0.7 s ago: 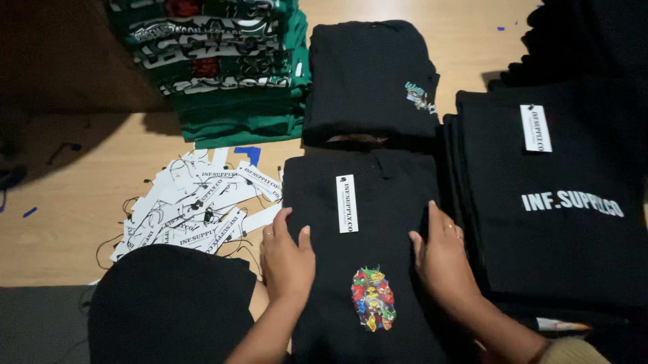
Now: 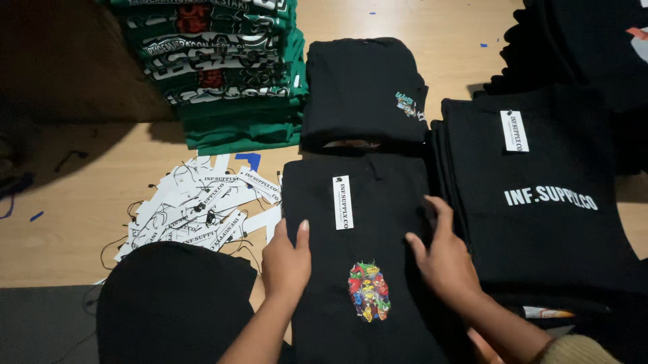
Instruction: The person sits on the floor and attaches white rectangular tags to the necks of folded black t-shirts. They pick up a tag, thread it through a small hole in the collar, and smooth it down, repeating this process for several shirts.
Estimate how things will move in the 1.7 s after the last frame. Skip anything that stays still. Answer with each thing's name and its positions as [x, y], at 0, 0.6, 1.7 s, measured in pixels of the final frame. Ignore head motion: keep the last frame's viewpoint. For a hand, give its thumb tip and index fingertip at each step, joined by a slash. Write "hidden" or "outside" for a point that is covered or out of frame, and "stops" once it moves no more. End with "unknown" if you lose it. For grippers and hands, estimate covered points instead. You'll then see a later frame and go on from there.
folded black t-shirt with multicolored oval print and white tag: [359, 255] [361, 236] [548, 200]
left hand: [303, 222]/[284, 222] [294, 214]/[304, 181] [500, 207]/[476, 172]
right hand: [410, 237]/[429, 199] [439, 215]/[417, 169] [624, 220]/[614, 175]

